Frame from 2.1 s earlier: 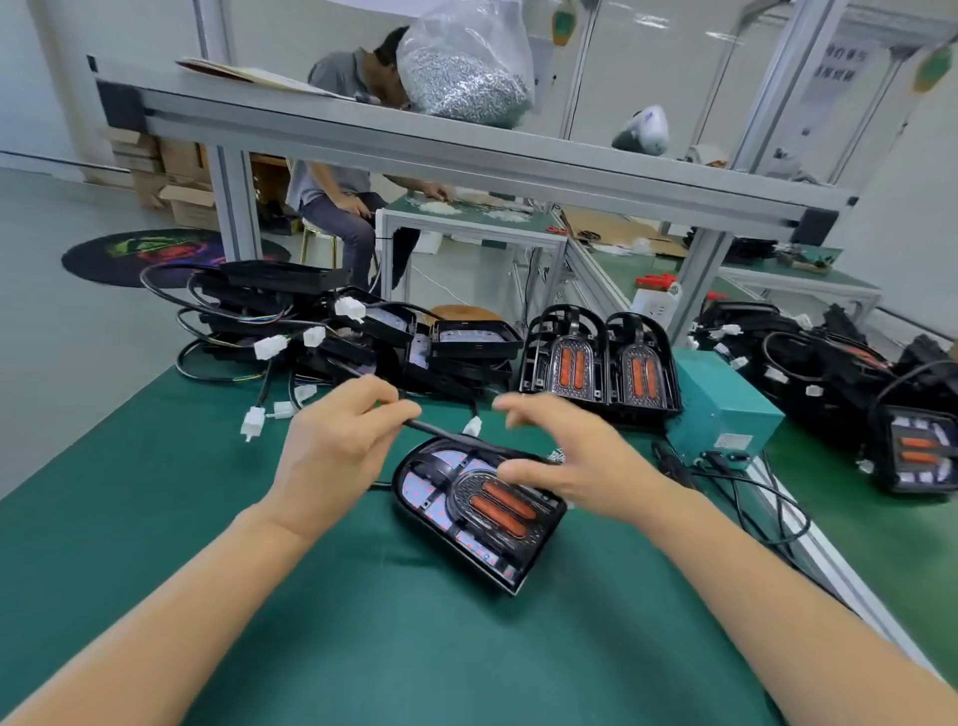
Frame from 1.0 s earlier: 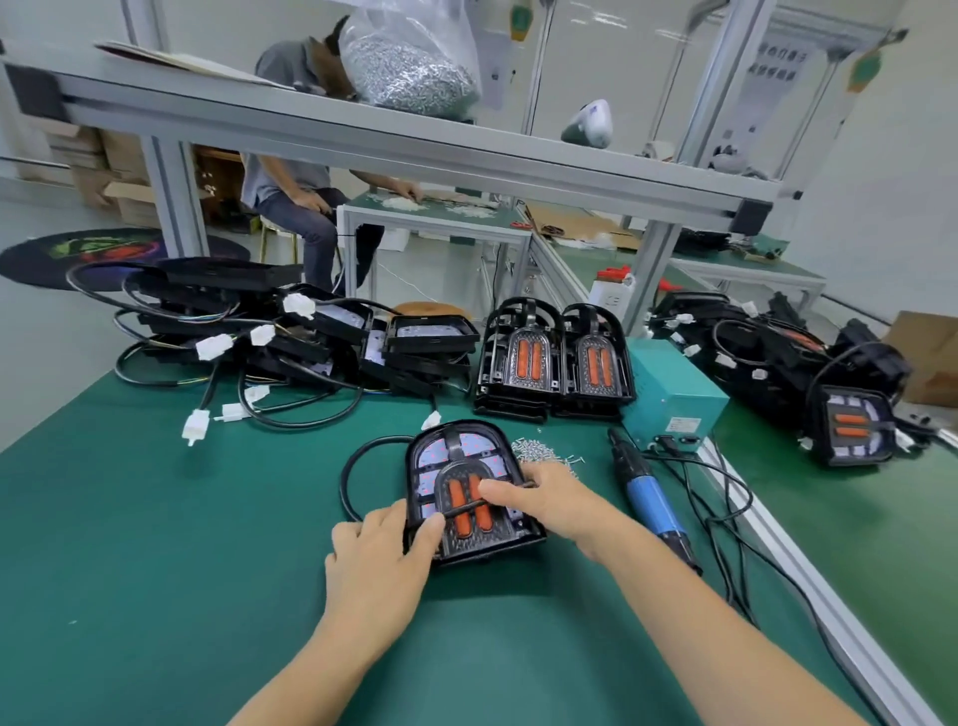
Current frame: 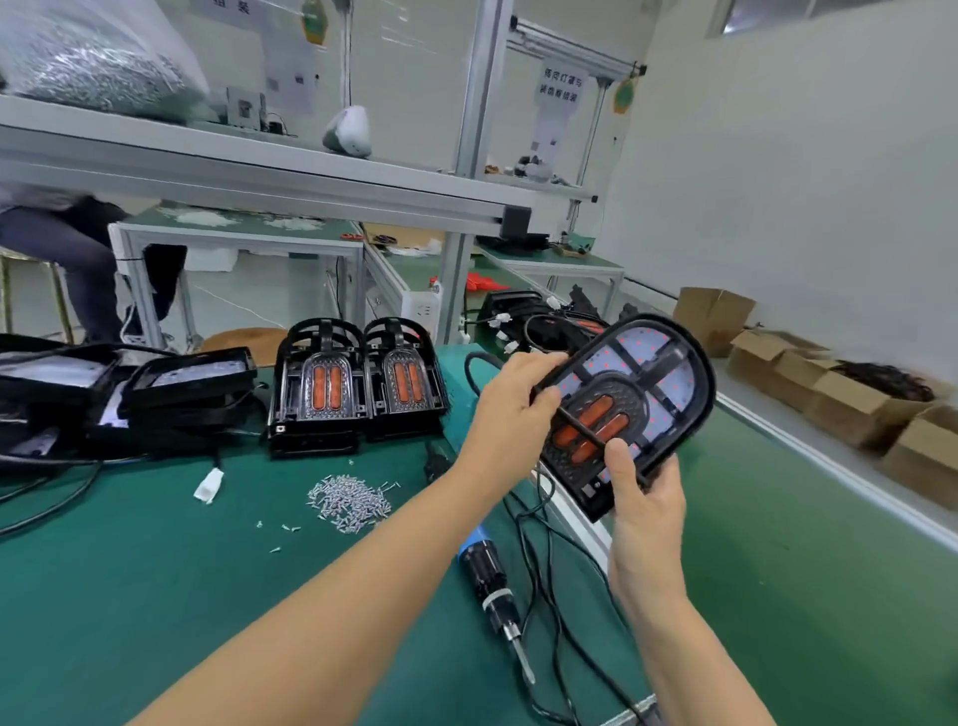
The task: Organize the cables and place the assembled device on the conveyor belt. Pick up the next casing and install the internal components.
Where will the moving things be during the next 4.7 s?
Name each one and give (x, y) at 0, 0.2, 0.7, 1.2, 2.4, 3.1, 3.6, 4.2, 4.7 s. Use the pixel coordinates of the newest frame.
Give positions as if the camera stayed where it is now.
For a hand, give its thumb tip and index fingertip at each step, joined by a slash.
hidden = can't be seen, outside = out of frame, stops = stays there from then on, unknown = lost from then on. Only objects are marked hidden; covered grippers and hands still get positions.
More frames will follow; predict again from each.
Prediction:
assembled black lamp with orange strips and cable: (621, 412) (677, 445) (736, 496) (711, 472) (661, 457) stops
left hand: (550, 386)/(570, 355) (618, 409)/(629, 384) (689, 488)/(702, 452) (610, 519)/(611, 512) (600, 485)/(598, 453) (375, 451)/(371, 405) (213, 461)/(217, 416) outside outside
right hand: (616, 439)/(630, 415) (667, 462)/(687, 449) (720, 500)/(724, 513) (722, 470)/(721, 488) (600, 410)/(631, 392) (374, 406)/(406, 373) (251, 426)/(286, 386) (146, 450)/(159, 398) (142, 447)/(153, 387)

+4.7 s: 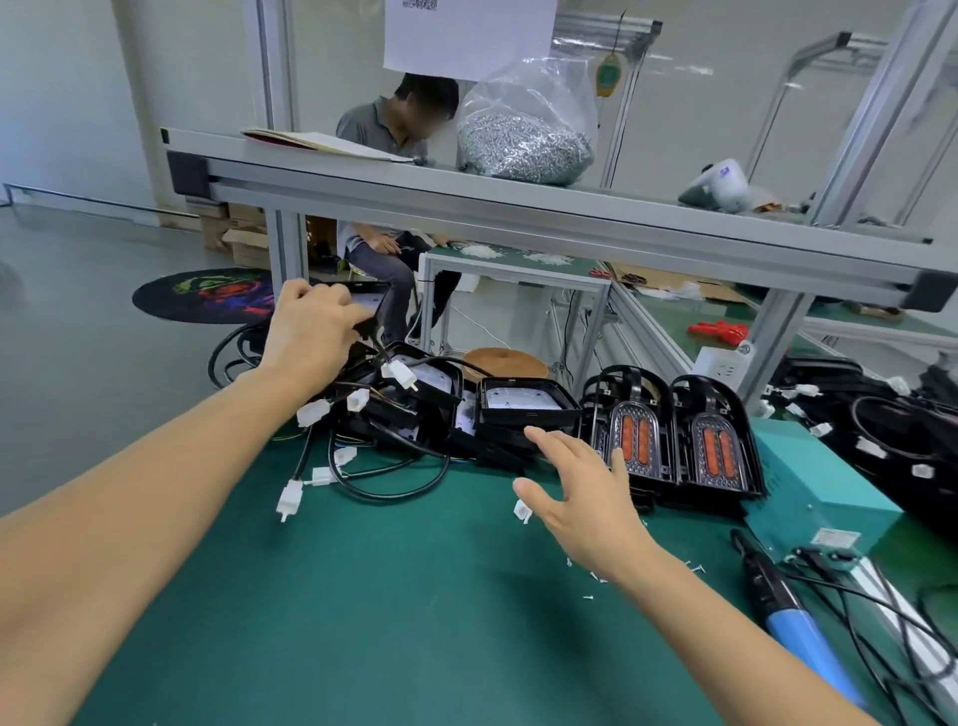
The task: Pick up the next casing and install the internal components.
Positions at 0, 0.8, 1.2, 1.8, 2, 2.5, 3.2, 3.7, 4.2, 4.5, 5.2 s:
black casing with white LED board and cable: (332, 311) (497, 506) (481, 556) (483, 568) (481, 570) (485, 576) (489, 576) (479, 593) (479, 600) (483, 606) (494, 605)
black inner frame with orange-striped lens: (629, 431) (629, 431) (629, 431) (629, 431) (629, 431) (625, 428) (629, 428) (531, 572) (499, 618) (503, 627) (506, 621)
left hand: (346, 324)/(361, 308) (539, 635)/(546, 603) (454, 517)/(459, 521) (450, 543)/(446, 537) (444, 526)/(447, 518) (439, 514)/(451, 514) (435, 511)/(446, 513) (423, 512)/(467, 529) (415, 514)/(479, 531) (427, 535)/(454, 543) (403, 577)/(412, 521)
right hand: (518, 469)/(525, 415) (535, 571)/(515, 548) (547, 595)/(526, 595) (597, 510)/(604, 508) (617, 465)/(685, 421) (573, 459)/(668, 422) (593, 445)/(683, 422) (499, 643)/(573, 517) (462, 678)/(549, 563) (469, 674)/(554, 554) (581, 628)/(592, 555)

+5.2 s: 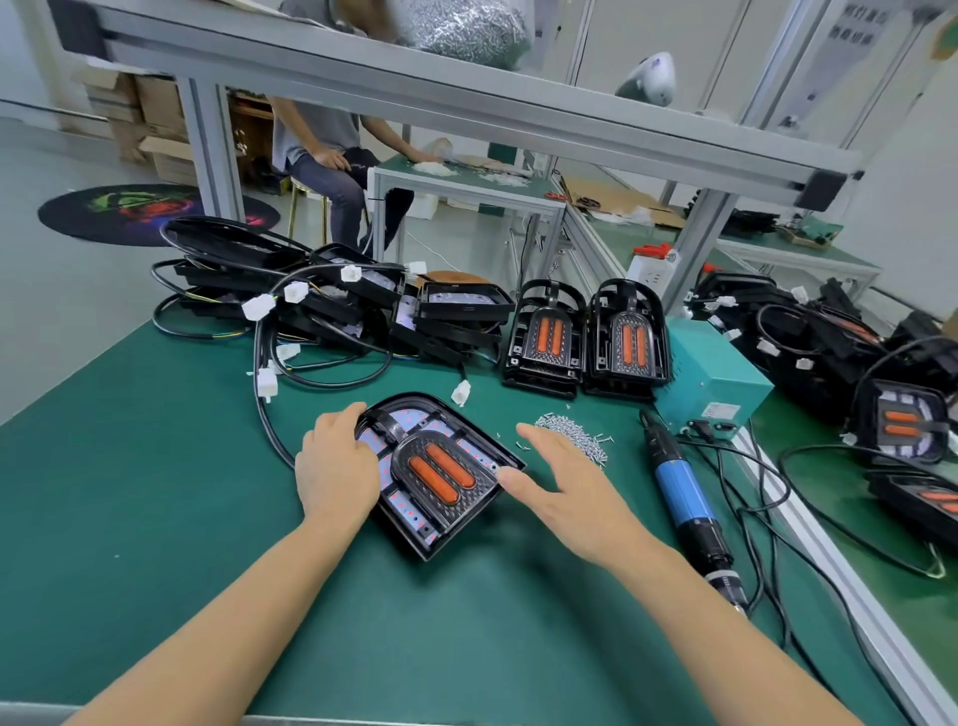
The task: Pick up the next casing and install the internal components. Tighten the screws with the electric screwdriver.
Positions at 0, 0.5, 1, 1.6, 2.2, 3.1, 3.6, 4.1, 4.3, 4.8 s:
black inner frame with orange-striped lens: (436, 470) (474, 459) (474, 459) (474, 459) (474, 459) (474, 459) (474, 459) (474, 459) (474, 459) (457, 456)
blue and black electric screwdriver: (683, 494) (680, 483) (667, 470) (671, 471) (744, 384) (709, 301) (701, 311) (695, 322) (702, 321) (707, 339)
small silver screw: hidden hidden hidden hidden (524, 373) (505, 389) (501, 391) (499, 391) (505, 385) (515, 401)
left hand: (345, 445)/(354, 402) (424, 381)/(436, 371) (513, 439)/(525, 438) (519, 433)/(517, 430) (515, 379)/(523, 371) (500, 399)/(509, 392) (495, 396)/(504, 388) (493, 399)/(500, 388) (494, 394)/(502, 384) (395, 364)/(384, 392)
right hand: (497, 469)/(513, 420) (668, 476)/(694, 463) (644, 478)/(672, 477) (646, 484)/(676, 480) (697, 364)/(704, 334) (693, 257)/(723, 242) (683, 271)/(713, 255) (671, 285)/(708, 264) (679, 281)/(715, 263) (686, 305)/(720, 281)

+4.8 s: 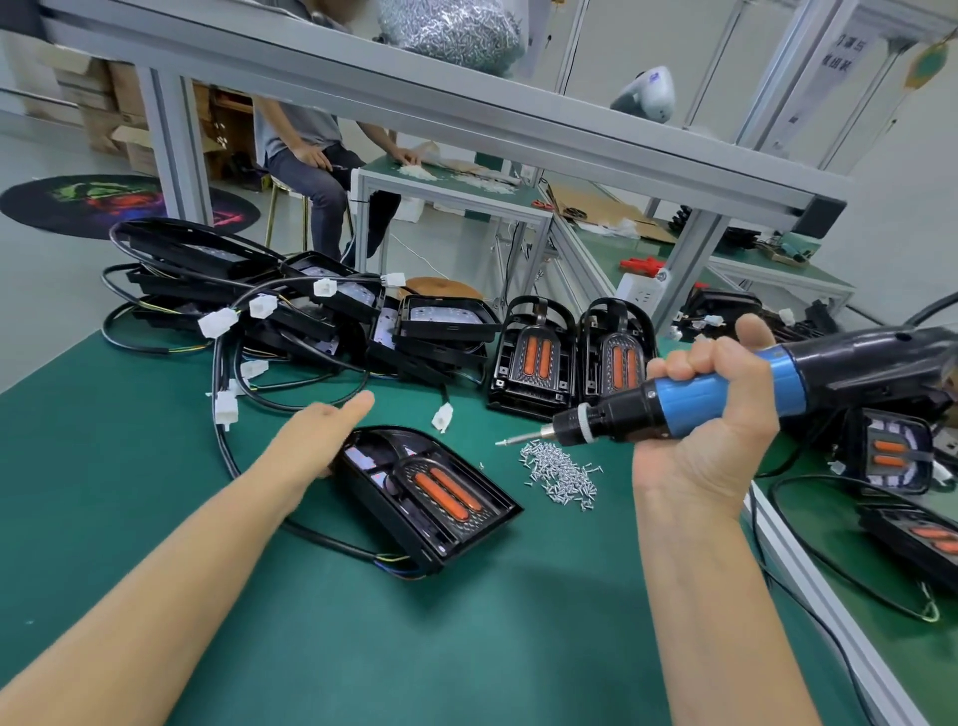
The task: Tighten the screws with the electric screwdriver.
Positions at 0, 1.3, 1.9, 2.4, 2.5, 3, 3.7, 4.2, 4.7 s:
black inner frame with orange-striped lens: (437, 491) (441, 500) (443, 501) (445, 499) (444, 500) (443, 498) (444, 500) (443, 471) (443, 471)
blue and black electric screwdriver: (726, 395) (651, 419) (635, 421) (629, 414) (628, 414) (615, 420) (791, 440) (778, 458) (772, 461)
small silver screw: (503, 443) (499, 493) (501, 492) hidden hidden hidden hidden hidden hidden
left hand: (371, 389)/(359, 419) (409, 451)/(398, 427) (412, 449)/(396, 432) (414, 447)/(398, 432) (413, 447)/(397, 432) (413, 448)/(397, 437) (408, 449)/(401, 427) (529, 462)/(540, 468) (520, 460)/(526, 467)
right hand: (695, 346)/(731, 320) (613, 388)/(646, 347) (592, 391)/(629, 353) (576, 384)/(620, 363) (575, 390)/(604, 383) (556, 407)/(590, 389) (761, 390)/(802, 382) (754, 410)/(790, 399) (746, 414)/(782, 402)

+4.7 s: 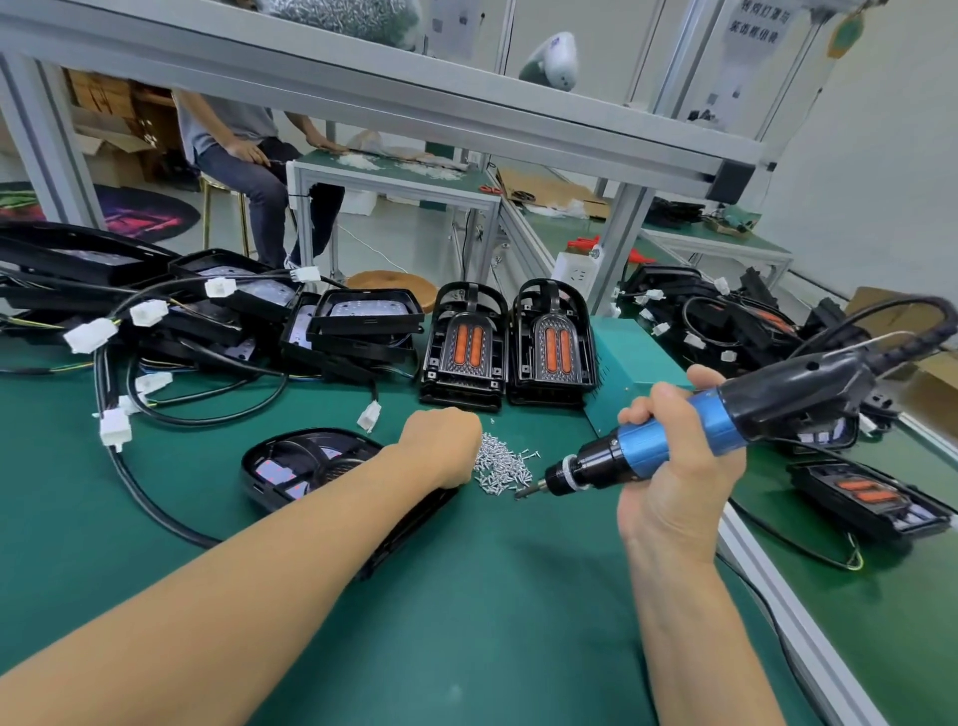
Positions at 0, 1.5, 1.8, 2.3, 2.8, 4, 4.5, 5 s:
black inner frame with orange-striped lens: (322, 464) (322, 464) (322, 464) (322, 464) (344, 486) (373, 498) stops
blue and black electric screwdriver: (678, 434) (569, 349) (551, 346) (484, 343) (441, 360) (642, 406) (630, 416) (603, 433)
small silver screw: hidden (361, 425) (355, 423) (333, 422) (319, 446) hidden hidden hidden
left hand: (452, 454)/(459, 460) (349, 437)/(365, 424) (342, 440)/(355, 423) (315, 396)/(327, 402) (317, 418)/(323, 430) (458, 449)/(466, 454) (445, 463)/(450, 470) (464, 474)/(459, 470)
right hand: (651, 387)/(686, 373) (536, 295)/(571, 281) (520, 295)/(555, 281) (452, 307)/(484, 293) (413, 326)/(436, 315) (625, 369)/(649, 370) (613, 370)/(647, 368) (583, 391)/(614, 389)

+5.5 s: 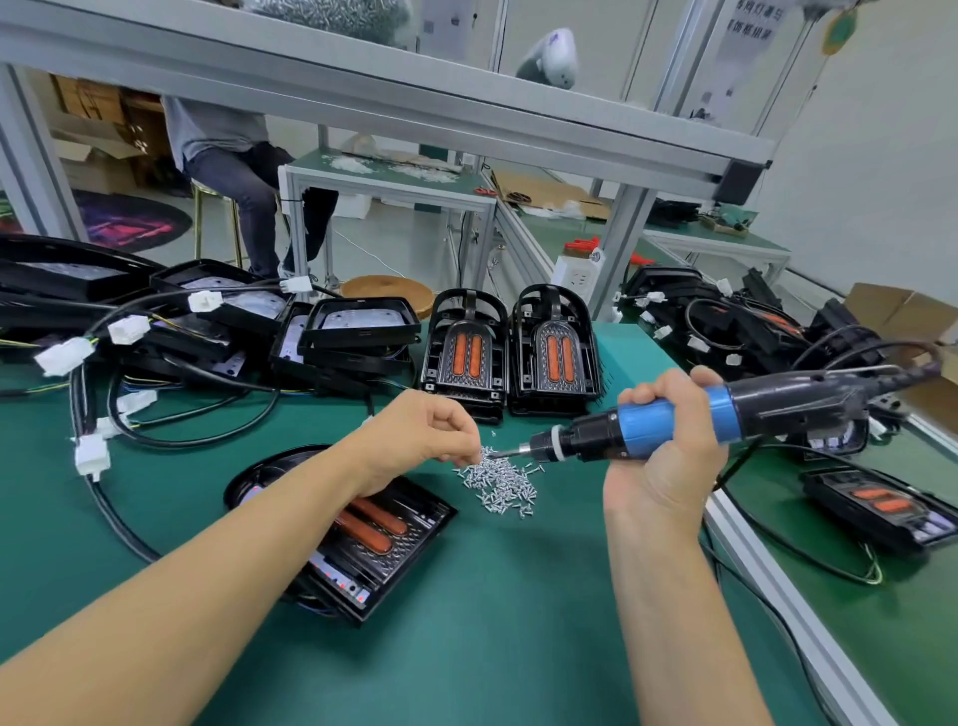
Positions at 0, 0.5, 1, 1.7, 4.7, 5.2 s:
blue and black electric screwdriver: (677, 421) (686, 410) (646, 411) (488, 384) (709, 464) (719, 452)
small silver screw: (485, 455) (491, 445) (460, 460) (302, 484) hidden hidden
left hand: (478, 456)/(480, 456) (490, 461)/(487, 447) (442, 476)/(457, 480) (248, 426)/(259, 430) (477, 480)/(473, 480) (476, 440)/(492, 443)
right hand: (653, 373)/(688, 372) (660, 358)/(700, 356) (620, 363)/(658, 357) (452, 344)/(486, 327) (679, 413)/(719, 410) (690, 400)/(732, 392)

